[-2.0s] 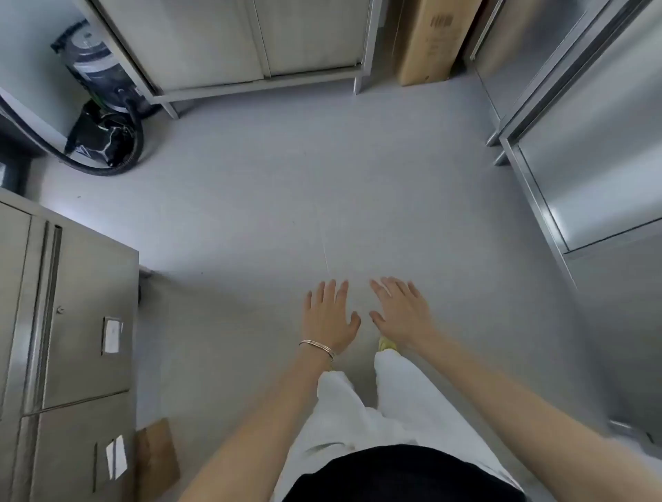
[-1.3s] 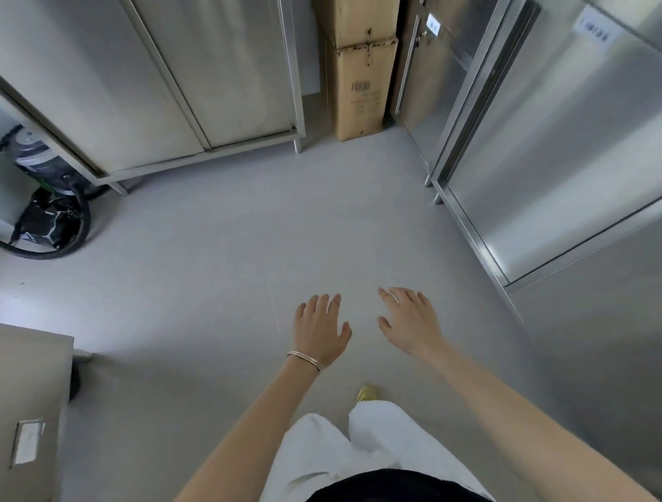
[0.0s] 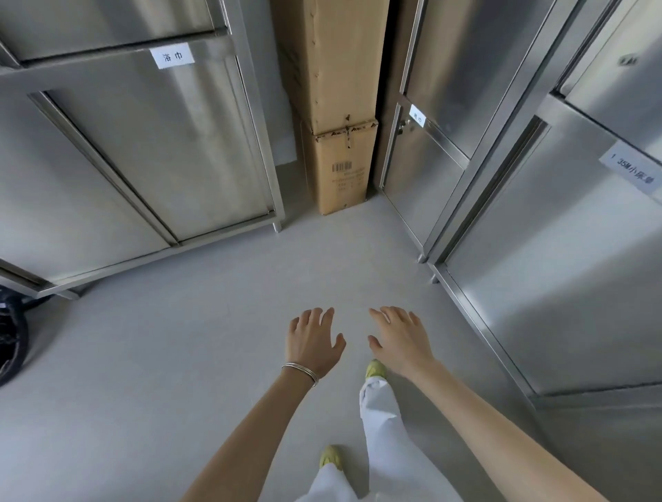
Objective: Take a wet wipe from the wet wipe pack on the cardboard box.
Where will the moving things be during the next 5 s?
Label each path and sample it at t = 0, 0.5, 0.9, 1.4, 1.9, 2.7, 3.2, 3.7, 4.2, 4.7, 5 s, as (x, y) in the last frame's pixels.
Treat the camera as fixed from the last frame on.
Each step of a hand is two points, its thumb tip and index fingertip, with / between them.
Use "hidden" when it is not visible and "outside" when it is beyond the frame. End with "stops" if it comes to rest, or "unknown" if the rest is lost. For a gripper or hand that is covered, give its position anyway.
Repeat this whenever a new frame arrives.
left hand: (340, 329)/(330, 303) (352, 204)/(340, 190) (346, 165)/(336, 154) (327, 81)/(323, 72) (332, 10)/outside outside outside outside outside outside outside
right hand: (370, 333)/(372, 305) (376, 206)/(375, 188) (368, 167)/(368, 152) (348, 80)/(349, 64) (349, 0)/outside outside outside outside outside outside outside

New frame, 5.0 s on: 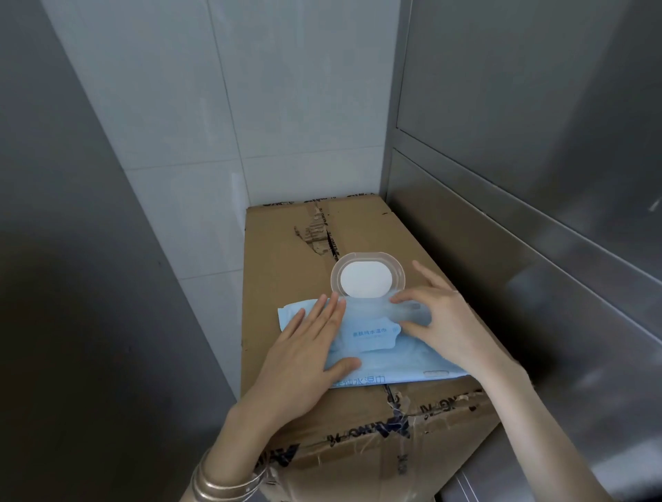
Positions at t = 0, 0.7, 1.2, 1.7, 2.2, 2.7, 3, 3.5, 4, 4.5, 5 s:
white wet wipe: hidden (368, 335) (364, 337) (386, 313) (427, 300) (436, 312) (460, 301) (466, 276) (428, 314) (379, 332) (391, 325)
left hand: (360, 350)/(343, 289) (347, 337)/(353, 307) (361, 355)/(351, 317) (362, 357)/(352, 316) (360, 351)/(382, 298) (359, 348)/(392, 336) (355, 327)/(374, 292) (384, 334)/(392, 323) (371, 354)/(391, 343) (349, 358)/(354, 336) (340, 353)/(342, 347)
right hand: (396, 319)/(392, 302) (377, 316)/(364, 318) (363, 330)/(367, 328) (400, 292)/(397, 296) (458, 301)/(461, 300) (454, 318)/(446, 312) (481, 297)/(473, 292) (484, 274)/(478, 270) (438, 311)/(435, 301) (404, 328)/(395, 325) (432, 292)/(430, 299)

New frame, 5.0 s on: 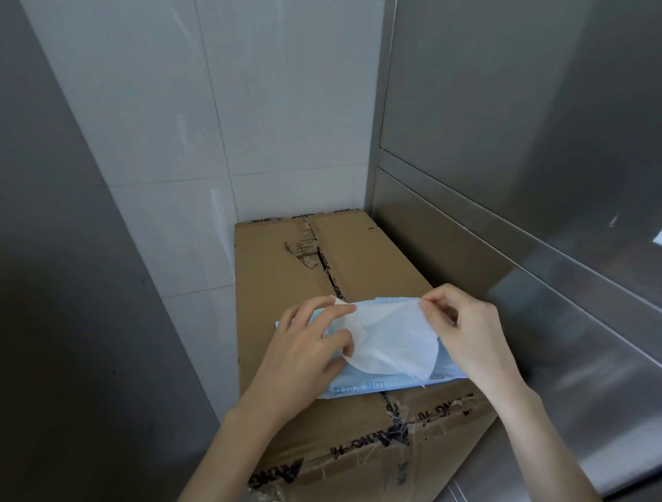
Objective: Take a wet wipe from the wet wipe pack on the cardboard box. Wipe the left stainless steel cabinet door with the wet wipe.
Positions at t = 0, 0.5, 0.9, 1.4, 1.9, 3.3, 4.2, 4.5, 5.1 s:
white wet wipe: (387, 336) (383, 343) (392, 332) (391, 302) (377, 353) outside hidden hidden hidden
left hand: (337, 366)/(340, 360) (371, 349)/(370, 308) (343, 333)/(338, 333) (328, 297)/(322, 298) (293, 327)/(310, 334) outside unknown
right hand: (424, 303)/(422, 309) (397, 322)/(395, 304) (421, 297)/(414, 300) (431, 271)/(425, 268) (424, 328)/(401, 325) outside unknown

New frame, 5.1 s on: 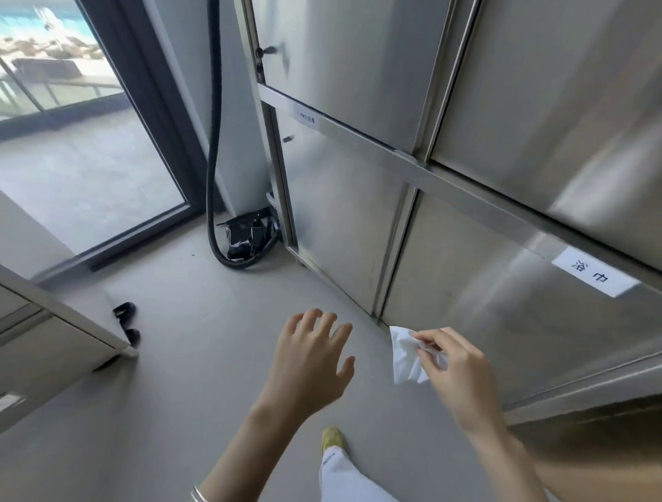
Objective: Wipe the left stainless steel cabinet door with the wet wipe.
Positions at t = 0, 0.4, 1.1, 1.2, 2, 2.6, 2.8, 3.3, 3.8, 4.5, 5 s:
white wet wipe: (413, 355) (368, 252) (299, 190) (280, 174) (260, 108) (260, 79) (244, 40) outside outside outside outside
left hand: (343, 373)/(336, 342) (322, 285)/(319, 258) (266, 212)/(270, 190) (246, 198)/(250, 176) (238, 139)/(240, 126) (235, 91)/(245, 80) (221, 49)/(231, 40) outside outside outside outside
right hand: (421, 353)/(414, 344) (376, 252)/(371, 244) (309, 190)/(301, 181) (290, 173)/(281, 165) (267, 110)/(262, 99) (268, 81)/(263, 71) (252, 40)/(246, 29) outside outside outside outside

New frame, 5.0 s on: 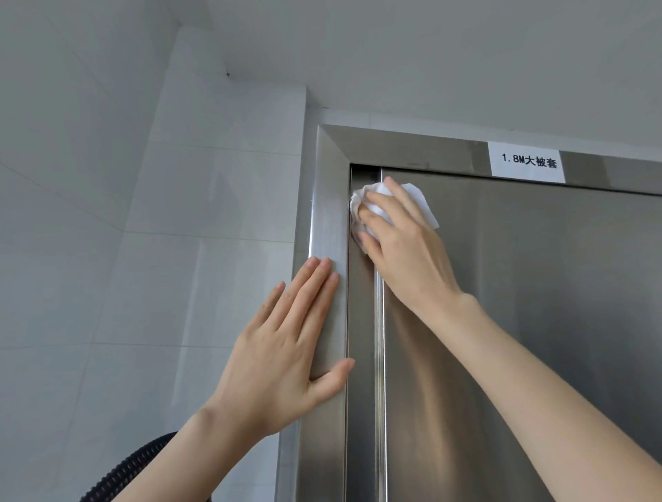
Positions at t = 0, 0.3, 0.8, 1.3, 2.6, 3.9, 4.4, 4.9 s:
white wet wipe: (391, 207) (386, 214) (392, 197) (392, 237) outside outside outside outside
left hand: (349, 353)/(328, 277) (349, 353)/(328, 277) (349, 353)/(328, 277) (348, 352)/(327, 276) (358, 389)/(357, 318) outside/(361, 452) outside/(361, 472) outside/(360, 475)
right hand: (368, 226)/(363, 207) (379, 237)/(363, 200) (368, 221)/(363, 189) (364, 263)/(363, 233) outside outside outside outside

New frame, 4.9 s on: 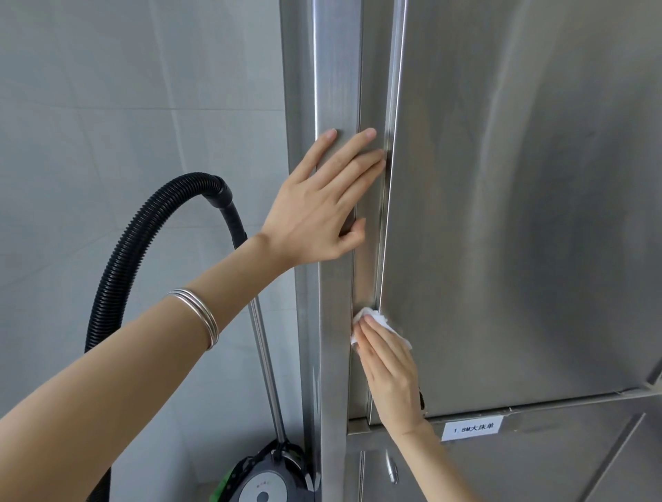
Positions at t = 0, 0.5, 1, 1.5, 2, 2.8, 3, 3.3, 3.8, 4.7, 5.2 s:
white wet wipe: (376, 328) (377, 340) (370, 407) (457, 383) outside outside outside outside outside outside outside
left hand: (355, 207)/(371, 152) (345, 268)/(370, 224) (344, 270)/(368, 230) (359, 277)/(385, 245) (615, 258)/(632, 226) outside outside outside outside outside outside
right hand: (365, 337)/(359, 323) (365, 338)/(359, 335) (357, 420)/(351, 416) (453, 391)/(444, 389) outside outside outside outside outside outside outside

